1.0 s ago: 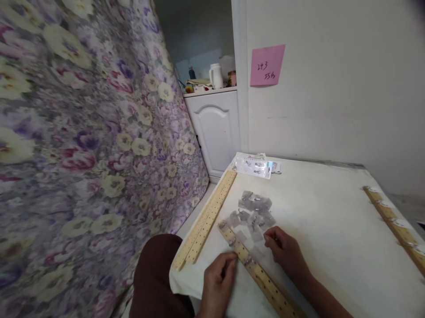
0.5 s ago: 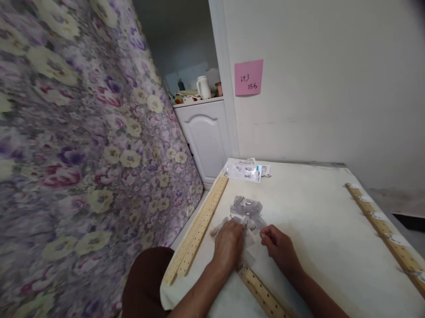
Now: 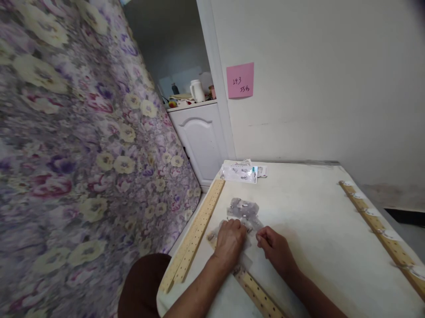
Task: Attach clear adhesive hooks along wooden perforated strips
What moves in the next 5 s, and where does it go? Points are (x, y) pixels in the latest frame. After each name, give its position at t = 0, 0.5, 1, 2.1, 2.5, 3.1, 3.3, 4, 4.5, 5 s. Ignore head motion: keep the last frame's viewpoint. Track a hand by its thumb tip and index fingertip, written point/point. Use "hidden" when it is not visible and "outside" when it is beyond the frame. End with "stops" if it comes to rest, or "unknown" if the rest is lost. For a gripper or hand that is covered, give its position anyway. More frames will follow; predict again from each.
clear adhesive hook: (250, 237) (249, 239) (258, 265) (261, 292) stops
left hand: (244, 234)/(244, 238) (238, 241)/(244, 243) (255, 277)/(261, 283) (251, 308)/(253, 313) (252, 304)/(254, 313) (249, 306)/(252, 313) (245, 316)/(252, 301) outside/(257, 301) outside/(259, 303) (254, 304)/(258, 307)
right hand: (259, 236)/(259, 241) (257, 235)/(254, 239) (257, 257)/(262, 261) (267, 287)/(266, 283) (268, 288)/(267, 283) (270, 290)/(266, 283) (270, 291)/(266, 284) (271, 291)/(266, 284) (271, 291)/(263, 283) (271, 290)/(263, 282)

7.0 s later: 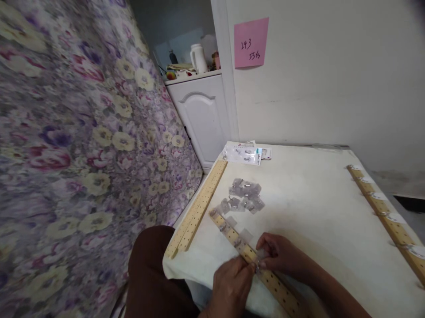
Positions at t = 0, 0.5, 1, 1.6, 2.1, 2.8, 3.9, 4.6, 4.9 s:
clear adhesive hook: hidden hidden (257, 204) (255, 204) (254, 204) (272, 232) (274, 287) (286, 291) (282, 289)
left hand: (253, 272)/(255, 277) (250, 272)/(254, 278) (244, 273)/(247, 278) (252, 278)/(250, 284) (251, 277)/(250, 287) (252, 260)/(254, 264) (268, 269)/(261, 283) (267, 301)/(265, 314) (276, 293)/(279, 304)
right hand: (265, 267)/(262, 255) (265, 266)/(263, 254) (270, 229)/(270, 231) (261, 204)/(262, 206) (258, 206)/(263, 208) (282, 240)/(276, 241) (271, 278)/(278, 269) (287, 270)/(290, 268) (286, 276)/(285, 267)

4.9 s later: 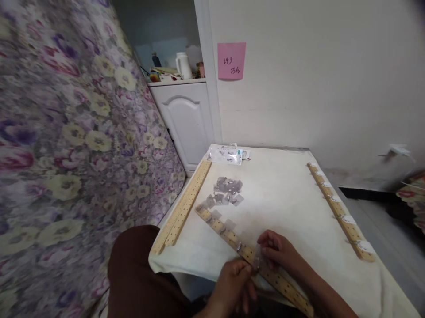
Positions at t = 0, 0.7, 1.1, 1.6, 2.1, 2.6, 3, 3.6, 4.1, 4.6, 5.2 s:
right hand: (262, 252)/(261, 245) (265, 254)/(259, 247) (265, 254)/(260, 248) (266, 255)/(261, 248) (266, 254)/(261, 249) (267, 256)/(261, 249) (268, 256)/(261, 249) (264, 260)/(260, 249) stops

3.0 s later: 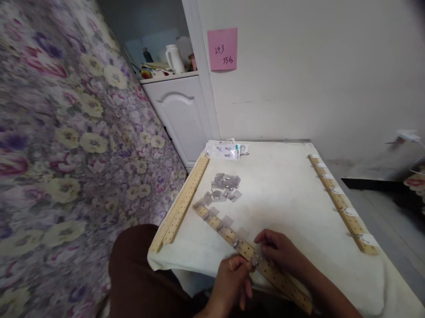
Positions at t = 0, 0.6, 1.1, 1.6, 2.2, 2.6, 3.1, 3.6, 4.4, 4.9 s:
clear adhesive hook: (234, 195) (234, 195) (234, 195) (234, 195) (234, 195) (234, 195) (234, 195) (243, 203) (279, 250) (283, 281)
left hand: (254, 259)/(252, 272) (253, 258)/(253, 271) (254, 259)/(253, 271) (253, 260)/(252, 273) (253, 261)/(252, 273) (239, 238)/(236, 252) (235, 199)/(230, 197) (235, 206)/(237, 209) (271, 269)/(266, 286) (281, 298)/(278, 309)
right hand: (265, 252)/(258, 246) (260, 256)/(257, 246) (259, 258)/(256, 246) (258, 259)/(255, 244) (259, 257)/(256, 244) (261, 239)/(262, 237) (261, 239)/(263, 237) (266, 229)/(265, 227) (281, 237)/(287, 243) (287, 270)/(289, 272)

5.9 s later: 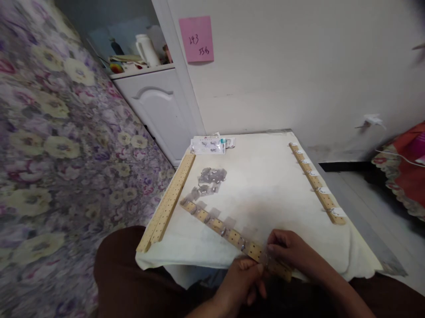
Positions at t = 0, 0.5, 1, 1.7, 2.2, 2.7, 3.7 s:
left hand: (262, 264)/(268, 279) (264, 262)/(270, 279) (265, 262)/(269, 279) (265, 259)/(270, 279) (264, 262)/(268, 278) (263, 259)/(267, 277) (264, 254)/(274, 277)
right hand: (270, 249)/(273, 252) (272, 249)/(272, 251) (271, 248)/(271, 250) (268, 252)/(267, 248) (268, 253)/(269, 248) (268, 250)/(267, 244) (269, 246)/(265, 236)

